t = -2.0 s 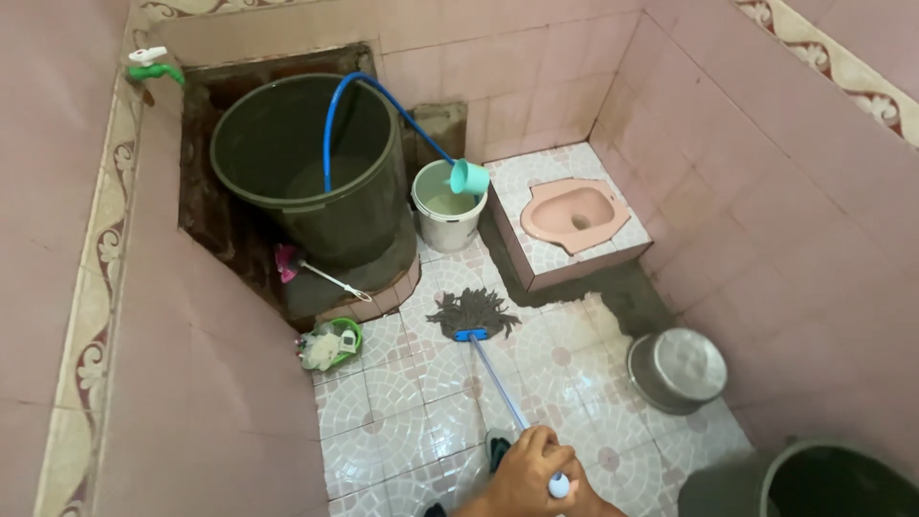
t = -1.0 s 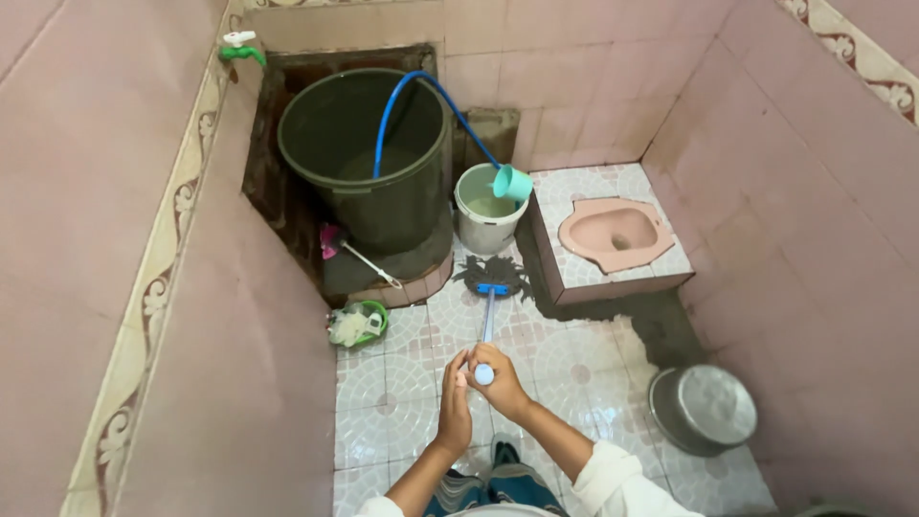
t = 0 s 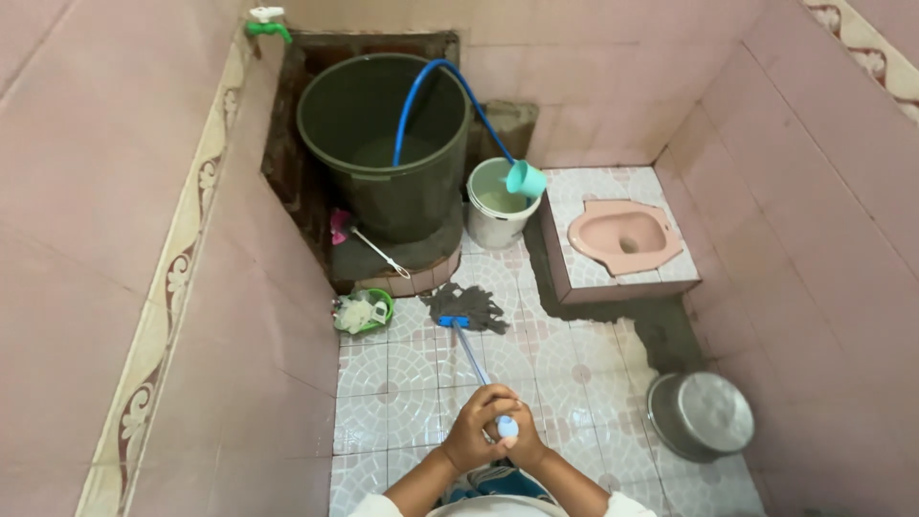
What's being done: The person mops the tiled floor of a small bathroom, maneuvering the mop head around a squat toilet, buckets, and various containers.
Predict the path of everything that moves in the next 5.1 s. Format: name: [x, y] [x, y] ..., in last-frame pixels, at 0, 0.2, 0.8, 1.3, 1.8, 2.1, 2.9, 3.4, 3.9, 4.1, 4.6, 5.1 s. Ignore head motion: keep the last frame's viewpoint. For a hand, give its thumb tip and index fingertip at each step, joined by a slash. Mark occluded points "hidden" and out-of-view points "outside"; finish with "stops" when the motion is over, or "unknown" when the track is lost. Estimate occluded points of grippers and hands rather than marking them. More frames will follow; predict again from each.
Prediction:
string mop with blue handle: [470, 353] [471, 327] [457, 376] [437, 369] [459, 389] [505, 464] [497, 406] [479, 356] [511, 439] [514, 440] [485, 394] [490, 428]
left hand: [515, 442]/[518, 407] [509, 430]/[514, 395] [495, 516]/[501, 478] [474, 491]/[477, 452] [476, 499]/[466, 449] outside [554, 509]/[552, 468] [506, 429]/[503, 397] outside/[573, 507] outside/[574, 512] [508, 484]/[509, 448] [518, 510]/[516, 469]
right hand: [491, 423]/[496, 431] [484, 414]/[489, 415] [474, 490]/[469, 469] [452, 475]/[446, 458] [454, 478]/[451, 446] outside [523, 487]/[513, 471] [484, 418]/[476, 400] [532, 509]/[526, 472] outside/[523, 485] [489, 461]/[481, 441] [493, 483]/[485, 462]

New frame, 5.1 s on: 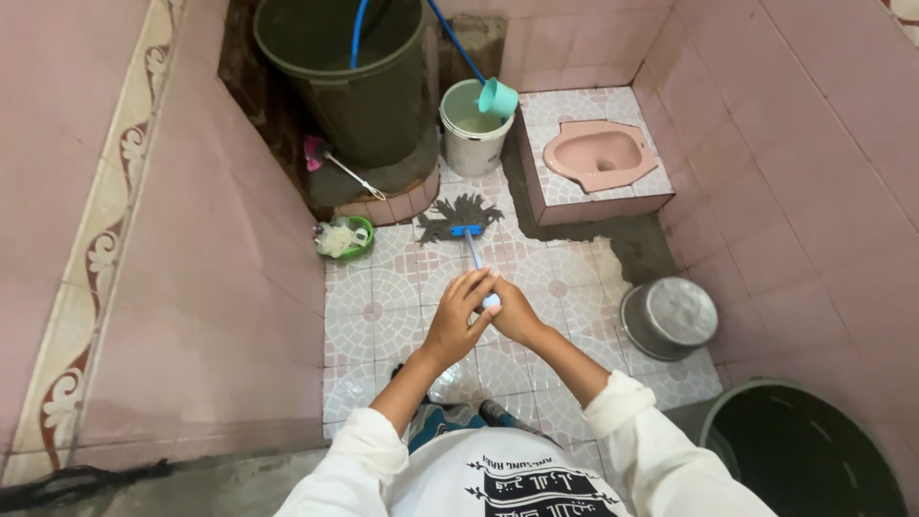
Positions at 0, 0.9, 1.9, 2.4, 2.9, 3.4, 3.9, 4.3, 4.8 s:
string mop with blue handle: [472, 250] [460, 276] [431, 256] [449, 257] [458, 288] [478, 343] [488, 337] [479, 355] [489, 380]
left hand: [497, 308]/[495, 275] [482, 326]/[480, 304] [454, 317]/[462, 294] [463, 322]/[474, 301] [456, 358]/[466, 333] [463, 417]/[479, 389] [468, 419]/[478, 376] [456, 426]/[464, 382] [505, 498]/[512, 481]
right hand: [477, 305]/[470, 290] [455, 321]/[458, 319] [443, 309]/[437, 300] [475, 316]/[460, 308] [436, 346]/[436, 341] [446, 393]/[449, 389] [450, 397]/[452, 382] [433, 406]/[439, 402] [479, 447]/[475, 427]

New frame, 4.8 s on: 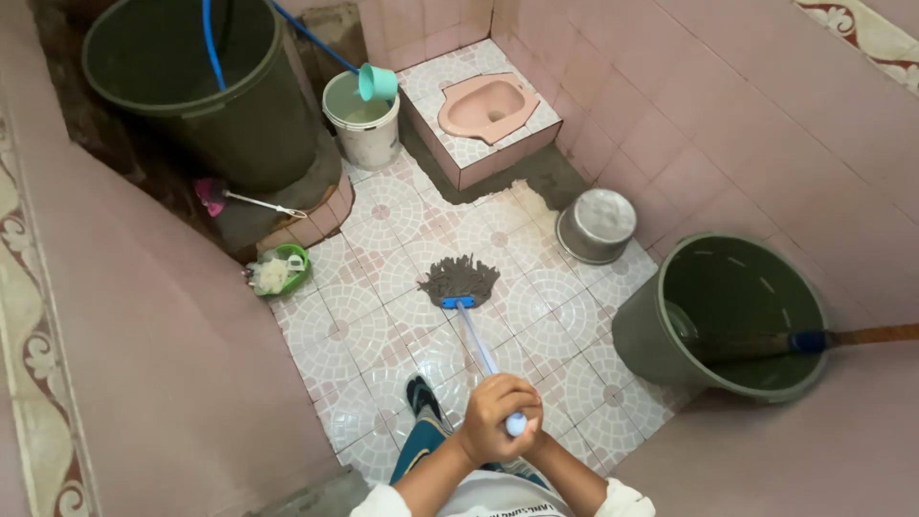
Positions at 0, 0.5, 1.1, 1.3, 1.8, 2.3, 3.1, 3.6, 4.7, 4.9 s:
string mop with blue handle: [474, 335] [447, 264] [432, 243] [438, 240] [463, 296] [454, 284] [439, 262] [452, 274] [383, 225] [402, 257]
left hand: [533, 421]/[532, 404] [473, 325]/[465, 297] [462, 275]/[461, 257] [458, 276]/[462, 260] [509, 344]/[509, 328] [503, 324]/[500, 308] [425, 331]/[423, 305] [533, 331]/[505, 307] [387, 275]/[376, 263] [447, 292]/[429, 284]
right hand: [491, 400]/[480, 385] [441, 328]/[443, 324] [421, 254]/[437, 264] [416, 254]/[435, 261] [484, 357]/[507, 349] [482, 320]/[499, 324] [425, 331]/[445, 320] [483, 337]/[477, 334] [379, 299]/[377, 298] [413, 331]/[410, 332]

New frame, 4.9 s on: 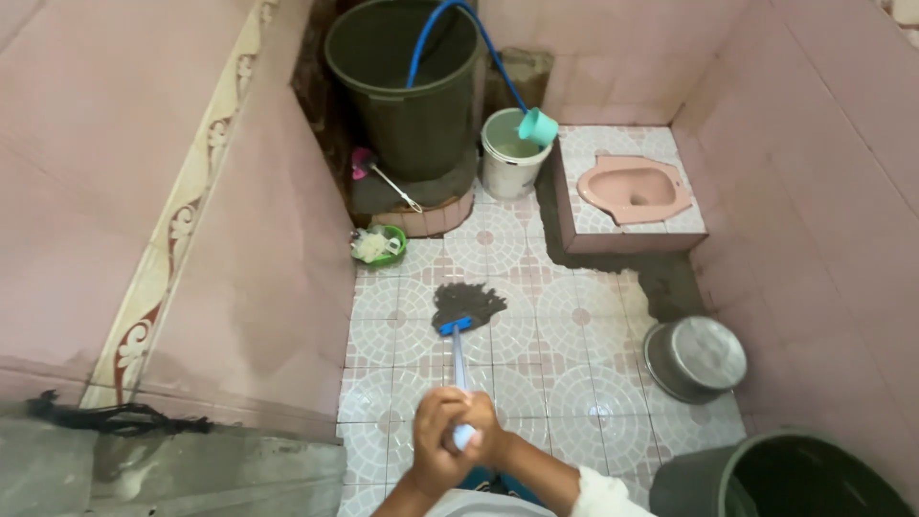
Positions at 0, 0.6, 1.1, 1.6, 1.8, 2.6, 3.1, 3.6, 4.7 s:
string mop with blue handle: [458, 356] [457, 367] [441, 325] [458, 361] [460, 358] [468, 311] [489, 383] [484, 345] [445, 256]
left hand: [479, 431]/[466, 410] [508, 467]/[497, 433] [474, 403]/[463, 367] [508, 455]/[501, 417] [509, 452]/[508, 419] [497, 405]/[493, 373] [542, 494]/[541, 454] [528, 455]/[532, 417] [453, 329]/[459, 289]
right hand: [433, 430]/[430, 429] [475, 431]/[465, 423] [453, 394]/[449, 384] [477, 437]/[480, 434] [473, 434]/[470, 424] [476, 402]/[473, 397] [507, 476]/[510, 469] [492, 432]/[491, 422] [435, 322]/[436, 317]

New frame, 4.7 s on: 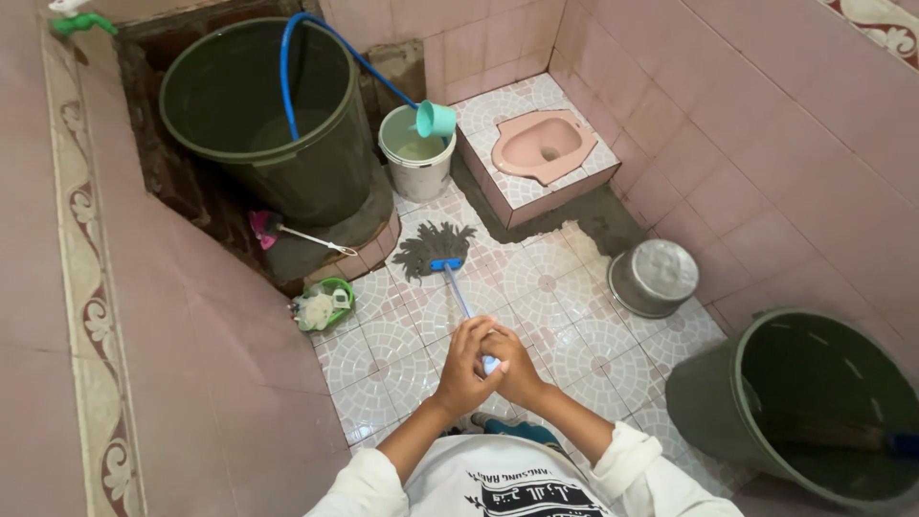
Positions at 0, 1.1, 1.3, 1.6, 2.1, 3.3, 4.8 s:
string mop with blue handle: [458, 292] [494, 338] [512, 384] [546, 434] [527, 408] [552, 460] [588, 431]
left hand: [505, 366]/[492, 322] [537, 429]/[528, 397] [575, 481]/[562, 446] outside/[600, 501] [593, 506]/[585, 468] outside outside
right hand: [477, 364]/[474, 358] [509, 423]/[505, 419] [541, 473]/[539, 468] outside/[559, 505] [546, 486]/[543, 478] outside outside

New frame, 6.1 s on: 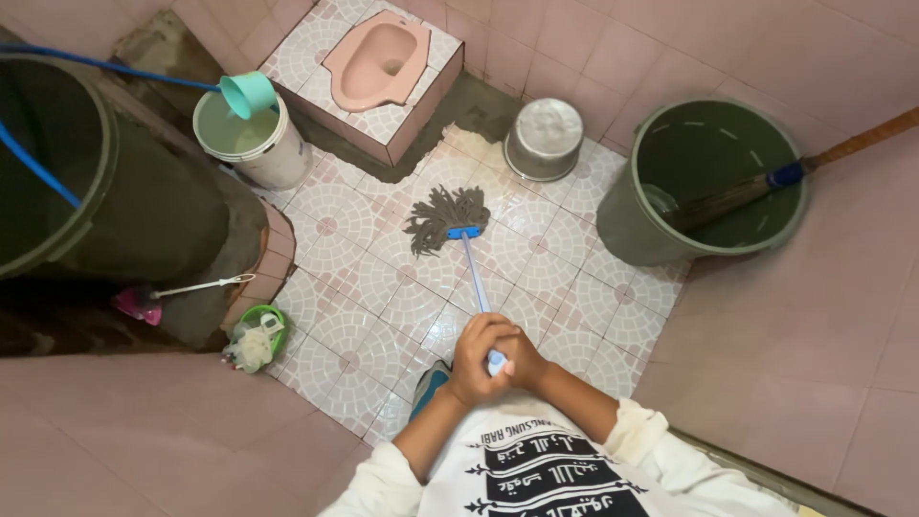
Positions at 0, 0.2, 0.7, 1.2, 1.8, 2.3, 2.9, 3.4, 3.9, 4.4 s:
string mop with blue handle: [475, 270] [481, 275] [545, 361] [578, 423] [571, 338] [605, 413] [602, 342] [583, 307] [567, 280] [614, 216]
left hand: [513, 364]/[511, 329] [516, 373]/[515, 338] [586, 500]/[582, 451] outside [580, 445]/[581, 402] outside/[608, 490] [587, 452]/[592, 411] [553, 413]/[570, 381] [545, 408]/[574, 388] [608, 304]/[624, 291]
right hand: [481, 366]/[481, 354] [483, 371]/[479, 356] [538, 479]/[532, 458] [557, 513]/[551, 490] [544, 432]/[537, 410] outside/[548, 482] [550, 427]/[548, 407] [516, 393]/[521, 369] [506, 378]/[506, 358] [553, 314]/[556, 302]

